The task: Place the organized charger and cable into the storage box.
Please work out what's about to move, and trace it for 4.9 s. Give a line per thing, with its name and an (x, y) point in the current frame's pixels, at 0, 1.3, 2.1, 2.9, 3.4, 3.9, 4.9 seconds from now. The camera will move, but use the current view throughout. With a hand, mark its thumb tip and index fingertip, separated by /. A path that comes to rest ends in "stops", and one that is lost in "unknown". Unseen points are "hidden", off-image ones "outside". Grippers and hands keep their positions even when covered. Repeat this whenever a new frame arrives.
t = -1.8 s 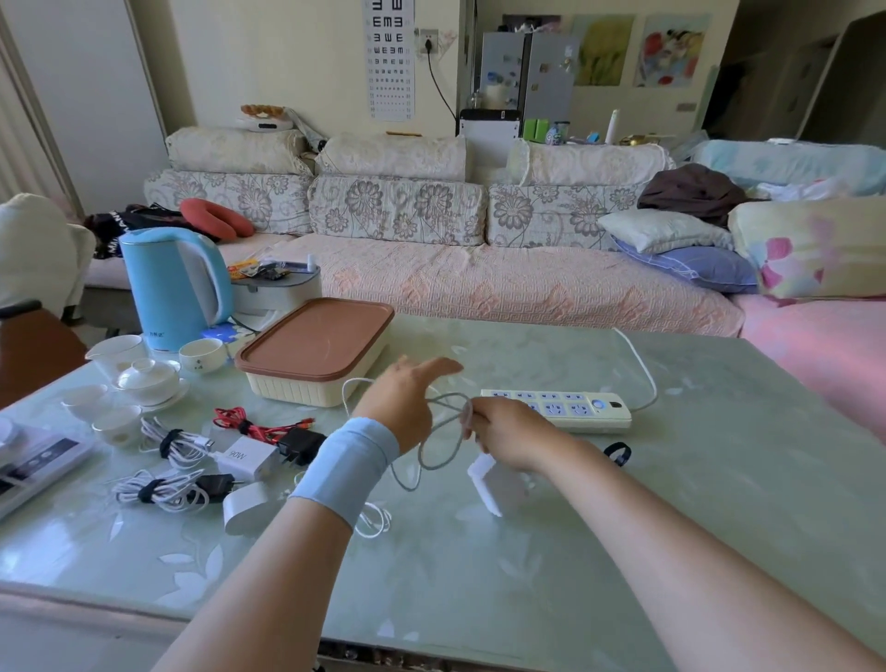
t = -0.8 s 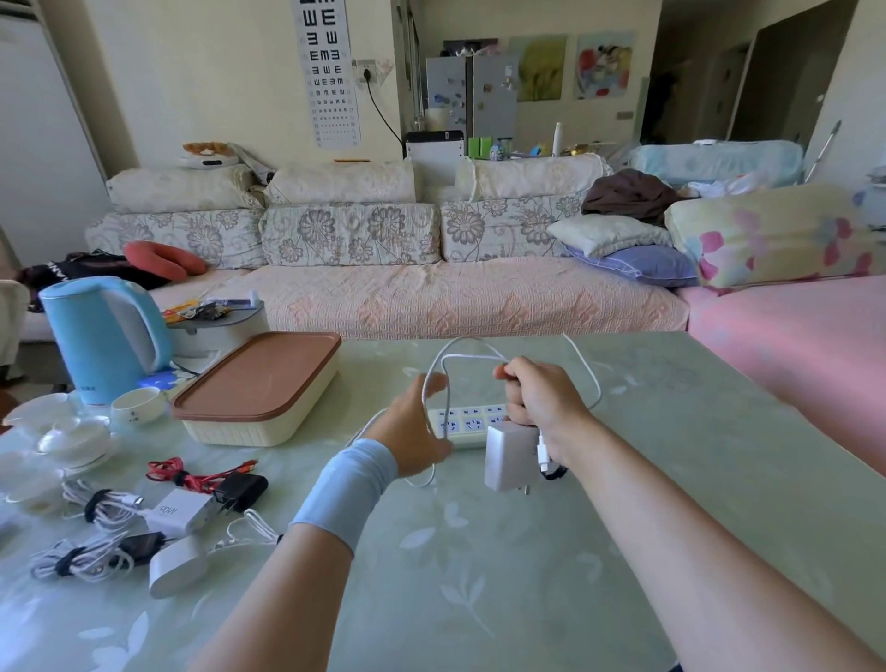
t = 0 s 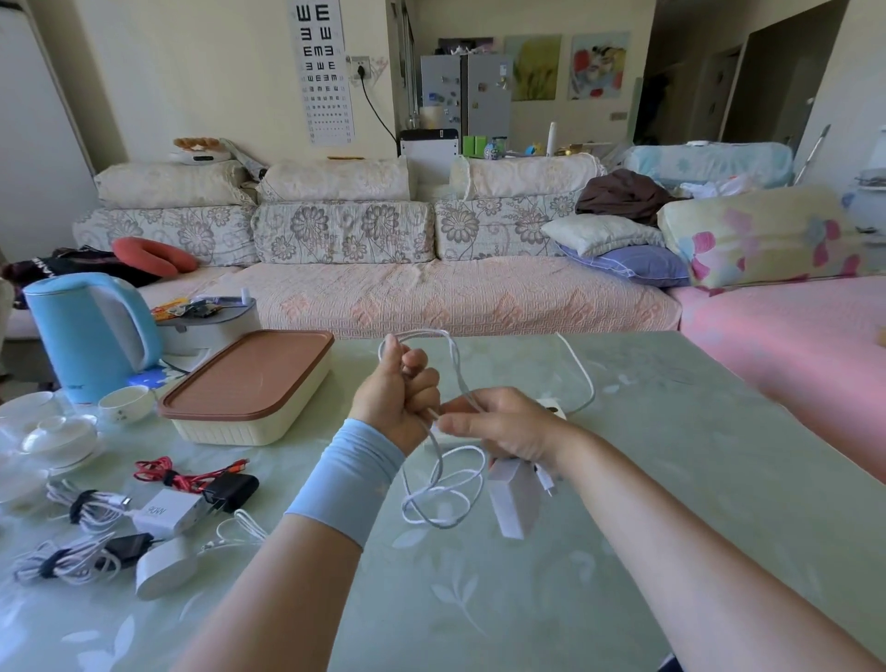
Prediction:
white charger with cable: (512, 495) (520, 483) (518, 505) (539, 509) (518, 486) (509, 492) (529, 493)
left hand: (395, 334)/(407, 357) (477, 428)/(496, 439) (387, 362)/(387, 366) (411, 379)/(394, 389) (453, 376)/(491, 404) (437, 395)/(433, 393) (419, 394)/(391, 405)
right hand: (430, 428)/(440, 432) (488, 398)/(493, 387) (433, 436)/(440, 443) (440, 475)/(454, 475) (464, 393)/(459, 408) (448, 381)/(448, 404) (471, 434)/(459, 442)

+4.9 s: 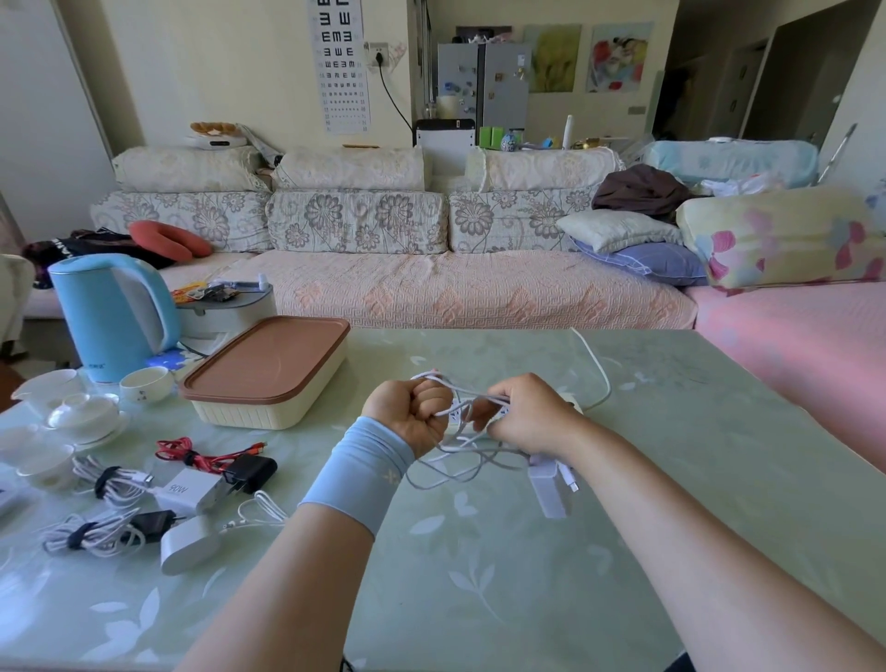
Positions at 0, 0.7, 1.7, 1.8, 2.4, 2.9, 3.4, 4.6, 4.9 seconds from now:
white charger with cable: (550, 485) (586, 508) (537, 501) (537, 499) (550, 522) (576, 520) (558, 513) (531, 506) (540, 495)
left hand: (440, 383)/(414, 393) (394, 387)/(408, 370) (437, 376)/(418, 386) (431, 378)/(407, 392) (393, 383)/(371, 392) (373, 398)/(374, 377) (478, 421)/(459, 449) (456, 392)/(445, 419) (463, 387)/(450, 414)
right hand: (492, 425)/(481, 432) (499, 461)/(468, 487) (441, 434)/(452, 438) (442, 433)/(459, 438) (444, 501)/(444, 490) (461, 472)/(461, 504) (467, 433)/(472, 466) (461, 457)/(477, 448) (476, 464)/(466, 469)

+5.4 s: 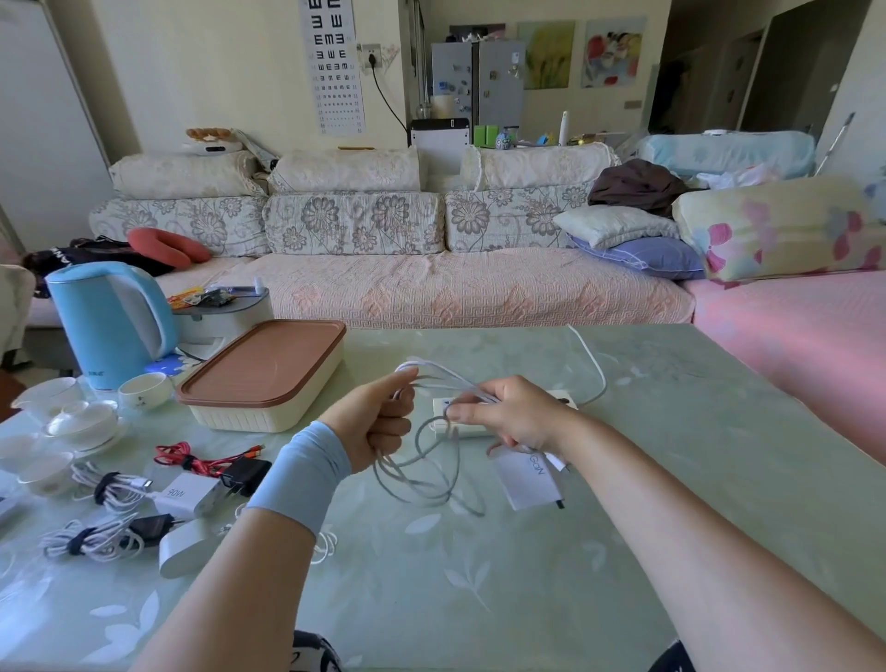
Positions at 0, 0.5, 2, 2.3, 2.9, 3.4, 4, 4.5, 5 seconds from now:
white charger with cable: (527, 478) (540, 486) (537, 468) (555, 485) (525, 508) (533, 482) (519, 499) (511, 494) (521, 496)
left hand: (416, 372)/(397, 399) (412, 359)/(412, 383) (403, 368)/(419, 354) (406, 382)/(415, 374) (417, 375)/(421, 371) (363, 371)/(377, 360) (405, 379)/(406, 376) (371, 375)/(367, 367) (416, 399)/(423, 398)
right hand: (449, 408)/(449, 411) (454, 474)/(444, 445) (457, 396)/(467, 403) (469, 417)/(474, 432) (432, 446)/(442, 468) (476, 411)/(473, 433) (434, 440)/(425, 449) (433, 392)/(451, 438) (439, 403)/(447, 433)

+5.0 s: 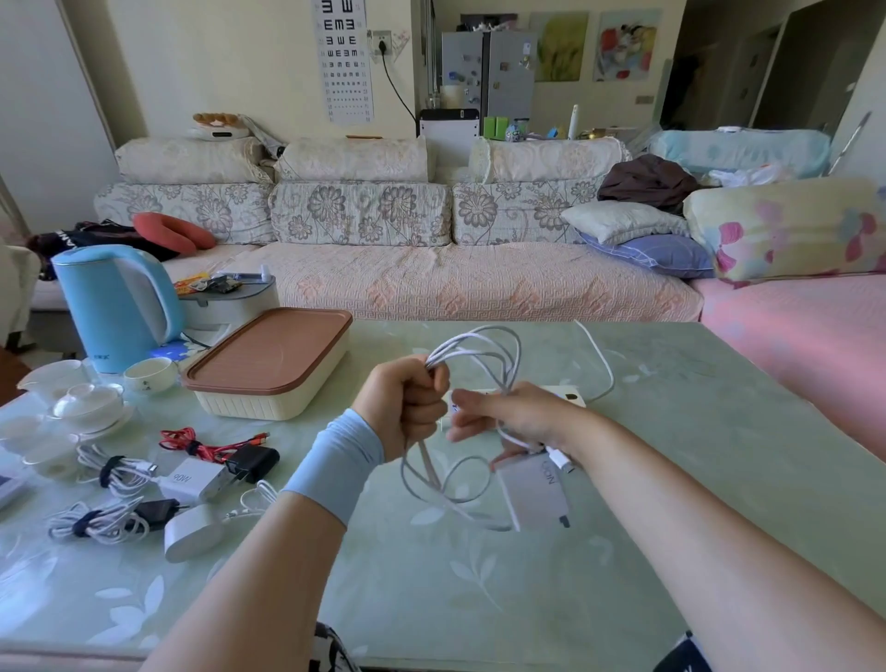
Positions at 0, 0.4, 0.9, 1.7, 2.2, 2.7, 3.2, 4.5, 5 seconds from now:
white charger with cable: (532, 490) (517, 522) (566, 494) (549, 507) (514, 472) (523, 469) (512, 466) (507, 494) (546, 478)
left hand: (427, 390)/(435, 389) (416, 369)/(418, 370) (397, 356)/(422, 381) (463, 443)/(457, 457) (449, 396)/(432, 416) (450, 394)/(451, 408) (461, 365)/(465, 376) (475, 345)/(473, 361) (486, 444)/(486, 405)
right hand: (450, 395)/(456, 425) (420, 486)/(436, 490) (506, 441)/(492, 456) (479, 491)/(481, 483) (458, 431)/(473, 429) (463, 408)/(477, 428) (455, 392)/(450, 422) (443, 444)/(436, 444) (475, 430)/(489, 436)

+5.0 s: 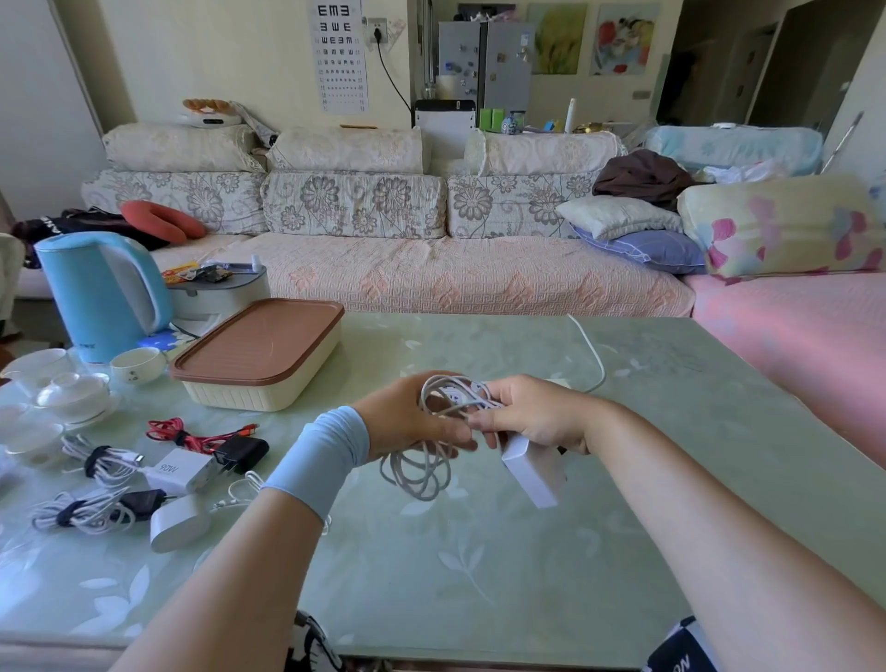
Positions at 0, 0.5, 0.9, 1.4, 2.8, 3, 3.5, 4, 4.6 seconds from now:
white charger with cable: (534, 470) (558, 468) (566, 517) (591, 524) (588, 513) (584, 511) (566, 504) (568, 494) (570, 486)
left hand: (475, 436)/(476, 396) (449, 441)/(447, 440) (453, 457)/(446, 478) (443, 407)/(434, 465) (478, 465)/(465, 487) (484, 500)/(478, 503) (505, 450)/(497, 466) (465, 433)/(463, 421) (390, 382)/(405, 380)
right hand: (465, 422)/(478, 428) (495, 414)/(498, 419) (492, 475)/(494, 418) (487, 434)/(478, 442) (497, 432)/(499, 428) (496, 427)/(497, 429) (499, 398)/(499, 404) (523, 385)/(523, 388) (526, 388)/(539, 391)

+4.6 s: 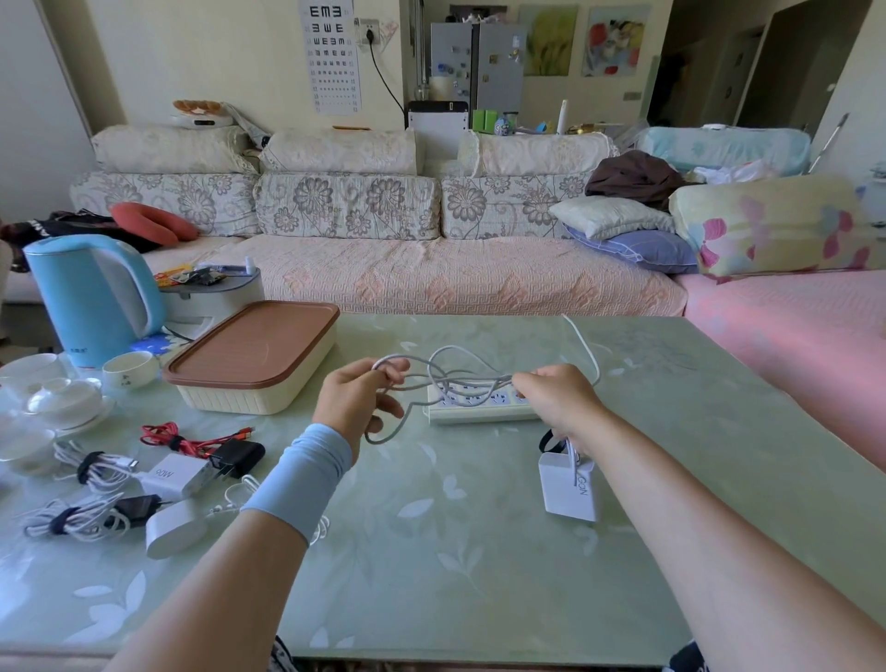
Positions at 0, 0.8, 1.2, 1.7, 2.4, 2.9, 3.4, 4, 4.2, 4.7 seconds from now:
white charger with cable: (568, 485) (566, 479) (525, 485) (493, 496) (479, 513) (477, 514) (474, 512) (477, 519) (479, 518) (479, 506)
left hand: (388, 383)/(402, 381) (362, 415)/(360, 404) (474, 451)/(468, 447) (417, 353)/(414, 363) (451, 349)/(431, 366) (449, 370)/(437, 344) (461, 413)/(463, 374) (476, 421)/(460, 343) (468, 424)/(455, 350) (476, 390)/(475, 396)
right hand: (522, 388)/(536, 390) (508, 393)/(509, 406) (489, 403)/(491, 414) (448, 389)/(442, 418) (452, 380)/(407, 425) (417, 419)/(427, 441) (449, 441)/(417, 427) (441, 445)/(438, 439) (446, 444)/(437, 435) (449, 429)/(421, 425)

